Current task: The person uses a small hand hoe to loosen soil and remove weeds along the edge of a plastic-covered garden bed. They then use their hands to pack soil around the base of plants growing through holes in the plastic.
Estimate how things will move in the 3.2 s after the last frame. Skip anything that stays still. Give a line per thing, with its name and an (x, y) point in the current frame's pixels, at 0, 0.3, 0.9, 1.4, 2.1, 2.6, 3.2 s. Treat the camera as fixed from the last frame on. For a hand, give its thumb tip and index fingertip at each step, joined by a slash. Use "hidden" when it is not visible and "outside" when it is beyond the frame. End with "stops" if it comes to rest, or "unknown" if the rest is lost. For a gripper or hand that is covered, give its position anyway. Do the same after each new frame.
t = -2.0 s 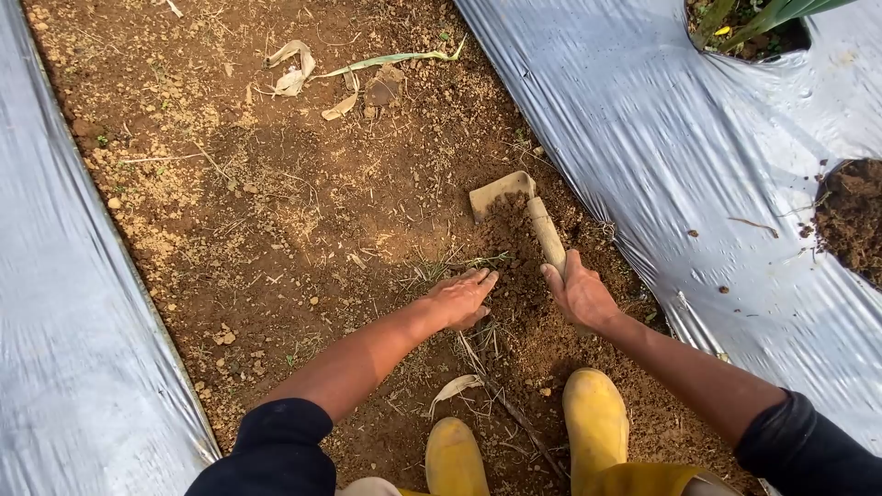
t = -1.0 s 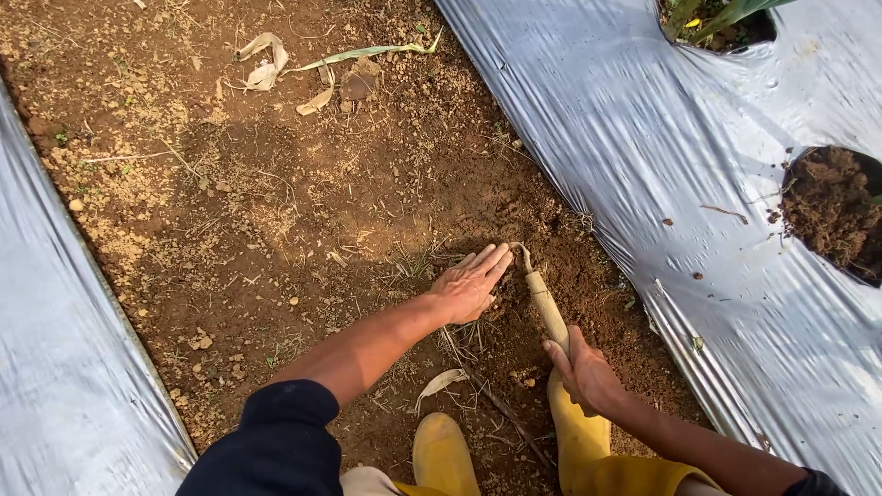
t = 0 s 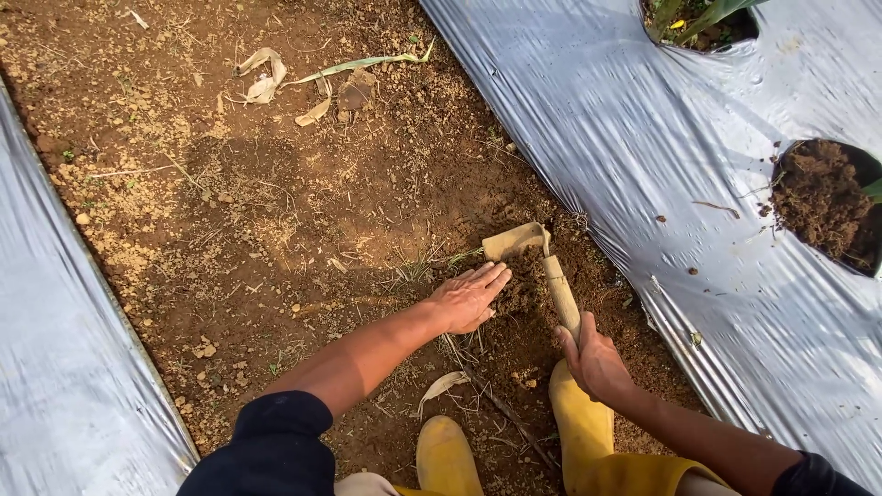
small hand hoe with wooden handle: (553, 269) (554, 232) (541, 218) (522, 211) (504, 219) (491, 231) (536, 262)
left hand: (489, 312)/(507, 272) (489, 312)/(506, 272) (482, 318)/(502, 282) (468, 319)/(483, 285) (463, 324)/(474, 285) (466, 324)/(476, 288) (464, 337)/(472, 300)
right hand: (557, 336)/(571, 336) (559, 295)/(570, 296) (545, 277)/(555, 282) (532, 265)/(543, 269) (521, 270)/(530, 272) (516, 281)/(525, 280) (560, 317)/(571, 310)

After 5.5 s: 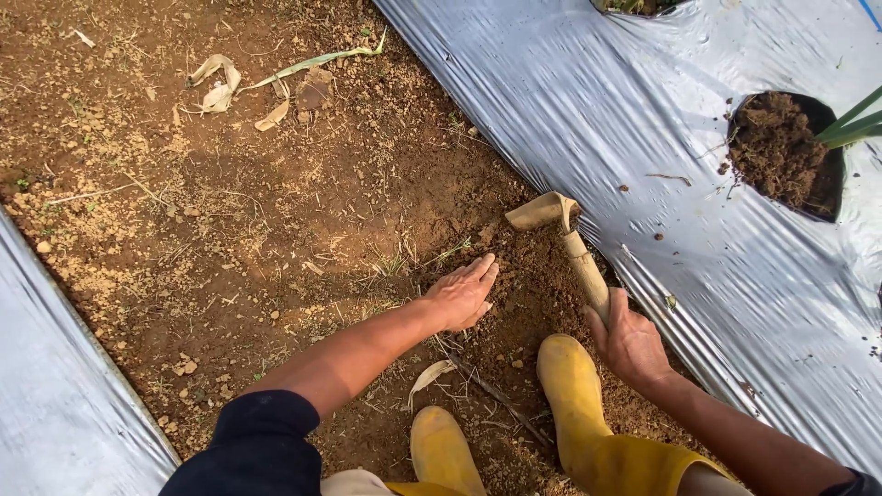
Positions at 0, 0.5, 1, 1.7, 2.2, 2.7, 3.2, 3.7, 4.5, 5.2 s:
small hand hoe with wooden handle: (573, 245) (566, 226) (563, 255) (552, 225) (546, 243) (554, 250) (528, 220) (444, 147) (453, 152) (453, 152)
left hand: (481, 304)/(495, 266) (481, 308)/(492, 270) (478, 313)/(487, 274) (476, 314)/(484, 276) (472, 316)/(481, 278) (469, 316)/(478, 279) (458, 313)/(465, 276) (431, 314)/(433, 276) (483, 309)/(456, 247) (480, 297)/(454, 250)
right hand: (617, 327)/(613, 302) (598, 307)/(599, 293) (573, 320)/(589, 312) (564, 302)/(577, 294) (561, 307)/(574, 298) (567, 322)/(581, 311) (548, 279)/(560, 264) (475, 201)/(487, 183) (491, 295)/(458, 265) (466, 289)/(458, 247)

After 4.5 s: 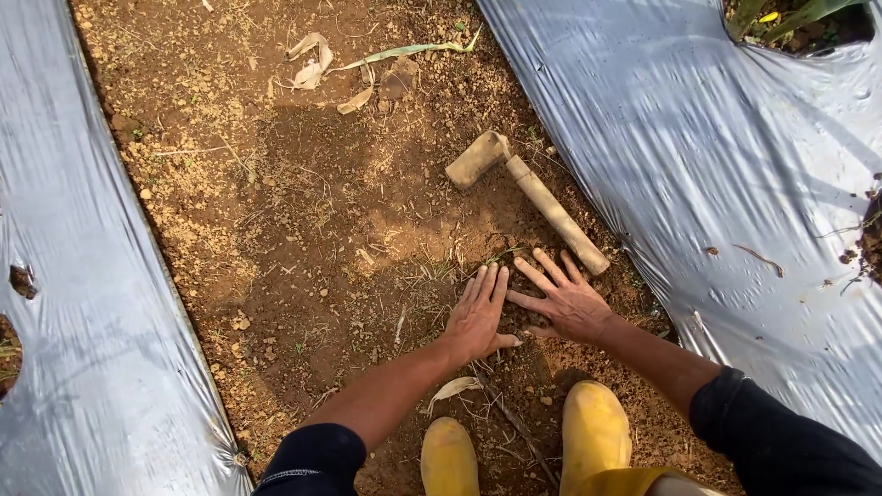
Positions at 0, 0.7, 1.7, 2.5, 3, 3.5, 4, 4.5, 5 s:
handful of brown soil: (515, 278) (514, 289) (515, 307) (523, 303) (578, 300) (735, 254) (837, 123) (843, 24) (834, 31)
left hand: (518, 343)/(504, 272) (518, 327)/(502, 273) (530, 327)/(508, 287) (498, 304)/(507, 285) (542, 297)/(560, 282) (697, 235)/(714, 222) (796, 95)/(792, 84) outside/(829, 0) (769, 92)/(808, 31)
right hand: (530, 328)/(502, 290) (505, 317)/(507, 271) (510, 303)/(519, 286) (543, 293)/(523, 280) (598, 287)/(577, 274) (749, 249)/(725, 220) outside/(860, 80) outside (868, 10)/outside

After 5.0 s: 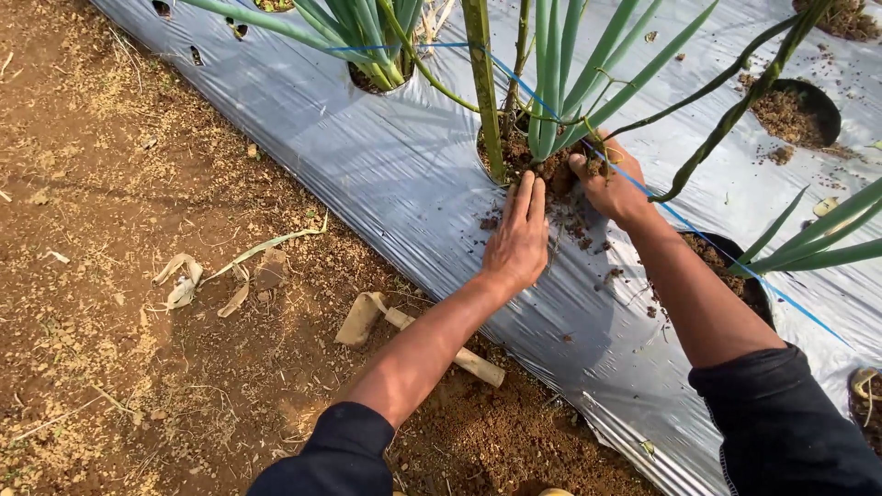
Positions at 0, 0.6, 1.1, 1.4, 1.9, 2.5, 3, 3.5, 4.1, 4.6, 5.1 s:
small hand hoe with wooden handle: (400, 320) (400, 320) (400, 320) (400, 320) (400, 320) (400, 320) (400, 320) (400, 320) (400, 320) (399, 327) (316, 398)
handful of brown soil: (554, 176) (534, 177) (543, 174) (545, 173) (554, 170) (549, 167) (531, 170) (537, 171) (537, 171) (537, 171) hidden
left hand: (538, 223)/(539, 181) (529, 225)/(539, 201) (533, 204)/(524, 160) (534, 210)/(541, 182) (529, 208)/(540, 181) (527, 209)/(533, 182) (513, 214)/(519, 193) (514, 228)/(519, 192) (441, 336)/(454, 316) (372, 441)/(369, 417) outside
right hand: (568, 157)/(583, 126) (543, 184)/(546, 158) (564, 161)/(564, 153) (556, 165)/(564, 149) (567, 181)/(570, 171) (555, 192)/(551, 183) (546, 187)/(545, 178) (541, 219)/(533, 207) (466, 335)/(466, 319) (421, 367)/(431, 341) (348, 434)/(358, 420)

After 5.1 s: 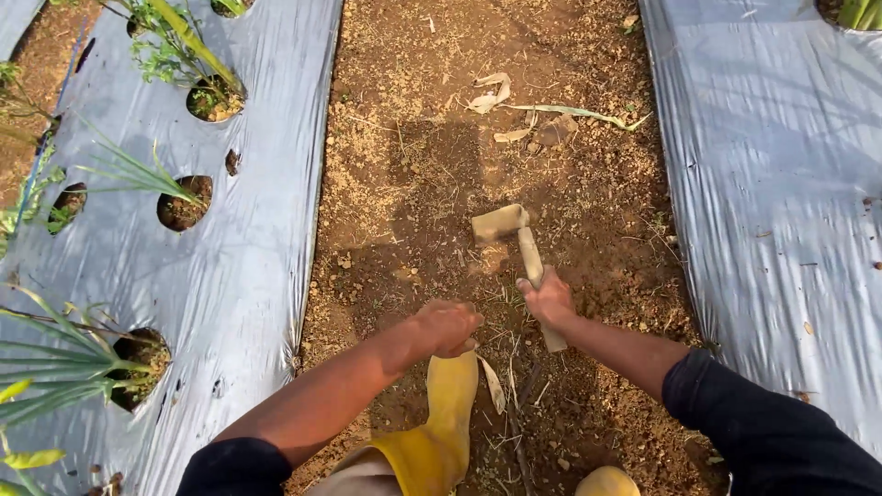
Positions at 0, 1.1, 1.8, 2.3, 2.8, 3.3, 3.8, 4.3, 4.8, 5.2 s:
small hand hoe with wooden handle: (526, 241) (463, 266) (397, 255) (357, 218) (382, 185) (379, 161) (374, 191) (381, 242) (367, 192) (374, 199)
left hand: (478, 341)/(470, 329) (394, 358)/(402, 343) (375, 350)/(385, 339) (353, 320)/(362, 309) (328, 265)/(339, 256) (363, 305)/(361, 288) (356, 304)/(346, 279) (363, 319)/(356, 290) (361, 325)/(351, 299) (351, 323)/(341, 298)
right hand: (525, 283)/(536, 283) (493, 320)/(508, 318) (438, 304)/(459, 305) (398, 257)/(416, 258) (414, 229)/(427, 235) (397, 208)/(406, 213) (403, 241)/(410, 244) (418, 284)/(427, 275) (392, 245)/(397, 245) (406, 247)/(412, 245)

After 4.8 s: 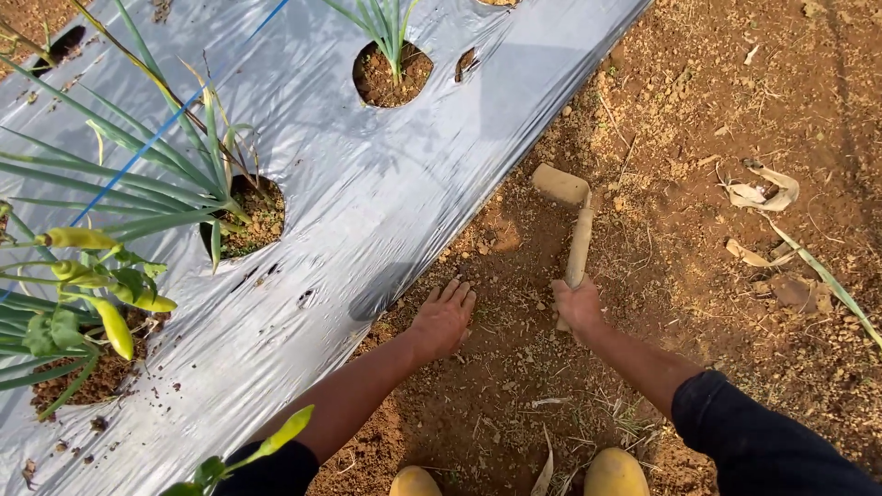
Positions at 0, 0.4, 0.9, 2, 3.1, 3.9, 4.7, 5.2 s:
small hand hoe with wooden handle: (584, 220) (588, 235) (569, 243) (571, 218) (533, 247) (525, 261) (524, 253) (526, 289)
left hand: (469, 334)/(473, 297) (462, 326)/(466, 291) (461, 324)/(465, 289) (461, 331)/(463, 294) (460, 337)/(462, 302) (465, 342)/(467, 305) (464, 348)/(467, 309) (460, 352)/(469, 315)
right hand: (557, 285)/(561, 286) (573, 301)/(579, 301) (555, 311)/(558, 313) (547, 290)/(547, 289) (536, 316)/(536, 313) (536, 327)/(535, 325) (538, 326)/(537, 318) (561, 357)/(554, 343)

